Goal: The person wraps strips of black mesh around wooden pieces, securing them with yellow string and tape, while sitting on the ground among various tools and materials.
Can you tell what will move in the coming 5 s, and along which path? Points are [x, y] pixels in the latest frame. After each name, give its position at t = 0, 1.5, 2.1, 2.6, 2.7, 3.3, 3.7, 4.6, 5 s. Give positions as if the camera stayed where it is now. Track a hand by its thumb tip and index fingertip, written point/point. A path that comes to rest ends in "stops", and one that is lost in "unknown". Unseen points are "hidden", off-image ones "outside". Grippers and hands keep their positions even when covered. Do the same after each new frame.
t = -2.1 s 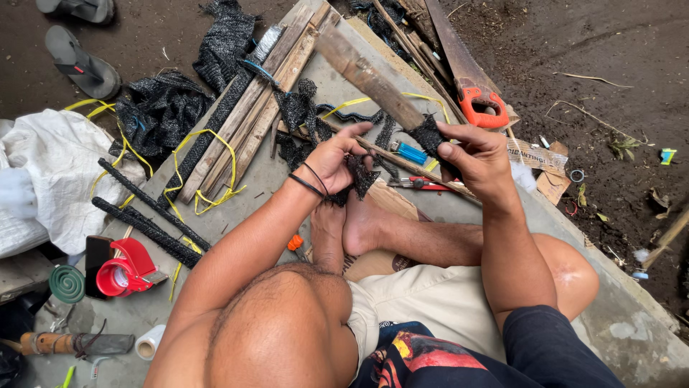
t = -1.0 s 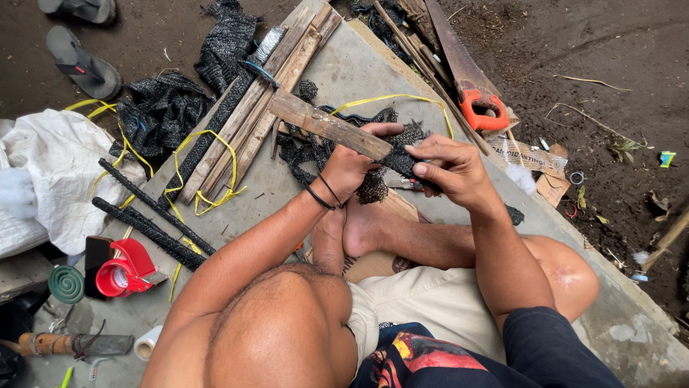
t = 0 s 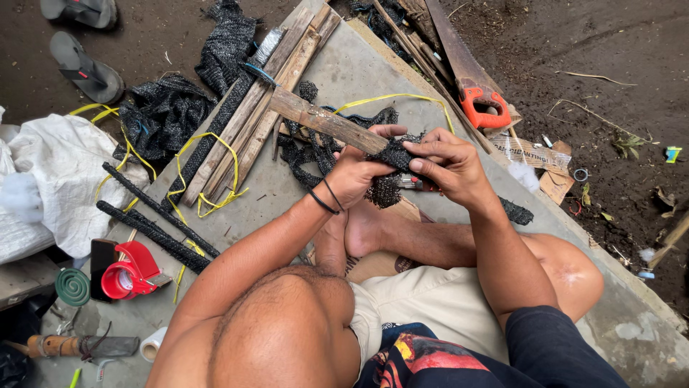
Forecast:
wooden slat wrapped in black mesh: [396, 155] [399, 151] [408, 134] [414, 140] [414, 144] [409, 142] [414, 127] [405, 140] [403, 145]
black mesh strip: [384, 188] [384, 184] [388, 175] [392, 155] [391, 145] [381, 145] [385, 142] [372, 164] [371, 161]
left hand: [398, 163]/[403, 134] [394, 152]/[390, 121] [413, 148]/[411, 145] [413, 149]/[405, 153] [416, 142]/[395, 156] [401, 148]/[402, 149] [387, 141]/[382, 151] [380, 146]/[383, 144] [382, 146]/[375, 151]
right hand: [413, 165]/[407, 147] [424, 155]/[423, 133] [421, 143]/[423, 148] [418, 146]/[425, 143] [414, 149]/[423, 142] [418, 166]/[414, 132] [423, 153]/[422, 119] [413, 160]/[425, 146] [410, 164]/[415, 142]

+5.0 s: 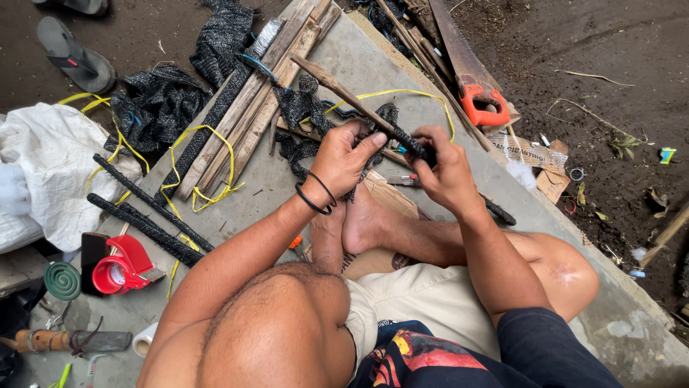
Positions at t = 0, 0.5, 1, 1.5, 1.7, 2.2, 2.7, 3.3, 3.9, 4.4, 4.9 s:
black mesh strip: [372, 155] [367, 146] [369, 163] [363, 147] [363, 158] [364, 156] [359, 141] [361, 165] [338, 180] [336, 182] [336, 186]
left hand: [384, 140]/[376, 144] [383, 144]/[381, 144] [379, 143]/[365, 152] [379, 151]/[368, 150] [376, 146]/[367, 154] [370, 142]/[368, 145] [376, 146]/[360, 155] [366, 149]/[368, 141] [362, 132]/[365, 143] [353, 135]/[348, 148] [360, 133]/[356, 149]
right hand: [412, 159]/[417, 137] [405, 159]/[408, 142] [408, 159]/[424, 146] [402, 155]/[415, 144] [402, 158]/[423, 150] [398, 158]/[402, 140] [403, 153]/[411, 143] [418, 155]/[421, 143] [400, 171]/[411, 153] [414, 156]/[407, 141] [394, 163]/[412, 156]

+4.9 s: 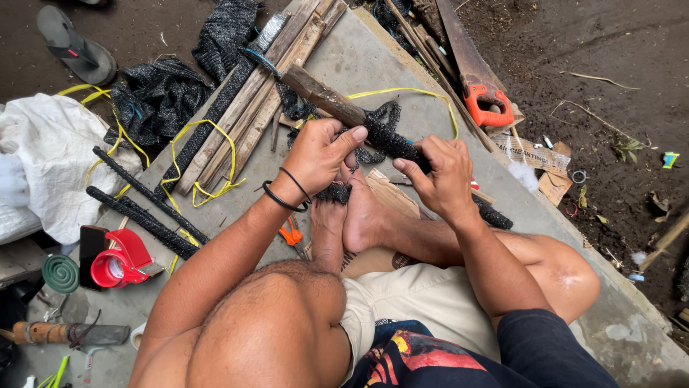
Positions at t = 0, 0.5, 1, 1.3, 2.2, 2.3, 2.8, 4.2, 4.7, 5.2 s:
wooden slat wrapped in black mesh: [398, 144] [406, 133] [402, 149] [403, 150] [411, 149] stops
left hand: [363, 132]/[359, 149] [361, 139]/[355, 148] [367, 130]/[353, 153] [366, 125]/[349, 152] [353, 137]/[344, 145] [354, 133]/[338, 150] [358, 126]/[358, 147] [359, 123]/[345, 146] [364, 124]/[358, 125] [358, 122]/[352, 133]
right hand: [397, 163]/[415, 156] [410, 151]/[419, 153] [402, 164]/[398, 144] [400, 168]/[416, 148] [410, 159]/[428, 150] [411, 158]/[423, 150] [403, 162]/[422, 145] [405, 158]/[405, 135] [403, 160]/[414, 150] [401, 169]/[421, 152]

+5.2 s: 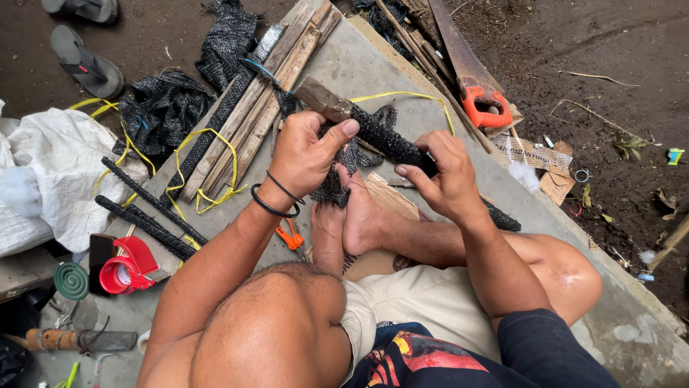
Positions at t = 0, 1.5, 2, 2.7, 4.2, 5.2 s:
black mesh strip: [334, 181] [337, 179] [341, 171] [347, 163] [340, 160] [337, 156]
left hand: [354, 124]/[349, 136] [357, 122]/[352, 127] [357, 123]/[349, 121] [350, 116]/[342, 118] [344, 119]/[324, 121] [346, 113]/[320, 121]
right hand: [399, 170]/[418, 153] [405, 161]/[411, 144] [408, 157]/[424, 145] [402, 162]/[413, 153] [403, 168]/[425, 157] [400, 167]/[416, 154]

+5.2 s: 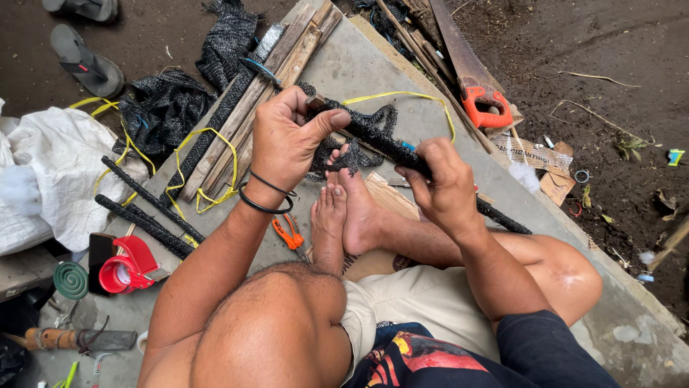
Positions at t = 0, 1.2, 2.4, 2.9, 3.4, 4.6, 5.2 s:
wooden slat wrapped in black mesh: [413, 160] [420, 160] [419, 162] [419, 161] [421, 164] stops
left hand: [347, 114]/[321, 121] [345, 124]/[334, 109] [334, 113]/[320, 123] [345, 114]/[324, 124] [343, 119]/[333, 122] [343, 122]/[342, 139] [335, 124]/[338, 139]
right hand: [401, 168]/[417, 156] [411, 162]/[419, 140] [397, 170]/[413, 147] [409, 164]/[419, 145] [399, 169]/[417, 151] [406, 166]/[427, 152] [408, 164]/[412, 141]

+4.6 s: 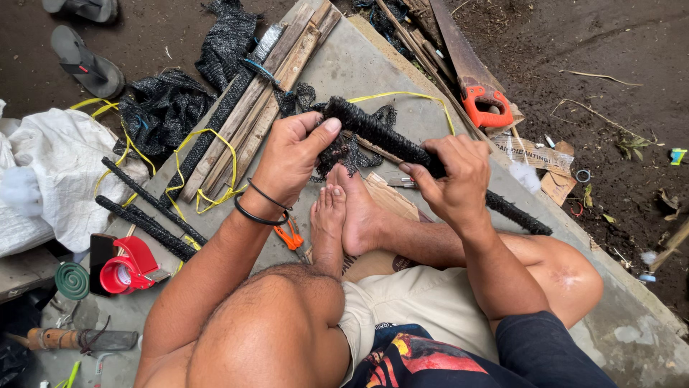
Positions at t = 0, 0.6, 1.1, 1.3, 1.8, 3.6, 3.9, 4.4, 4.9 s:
wooden slat wrapped in black mesh: [428, 161] [425, 161] [424, 163] [424, 162] [424, 161] [161, 105] [262, 145] [287, 165] [309, 188]
black mesh strip: [334, 149] [337, 143] [336, 137] [344, 140] [329, 118] hidden hidden hidden hidden
yellow string: [403, 94] [403, 94] [403, 94] [403, 94] [403, 94] [403, 94] [403, 94] [439, 105] [412, 110]
left hand: [340, 122]/[340, 139] [332, 124]/[336, 139] [326, 117]/[332, 135] [328, 118]/[331, 130] [336, 124]/[338, 121] [136, 9]/[136, 8] [292, 88]/[272, 87] [334, 118]/[321, 111] [375, 146]/[370, 123]
right hand: [404, 165]/[425, 151] [407, 163]/[410, 140] [404, 164]/[415, 152] [409, 163]/[412, 140] [398, 161]/[415, 143] [424, 147]/[425, 136] [399, 160]/[398, 149] [380, 115]/[380, 114] [427, 133]/[422, 138]

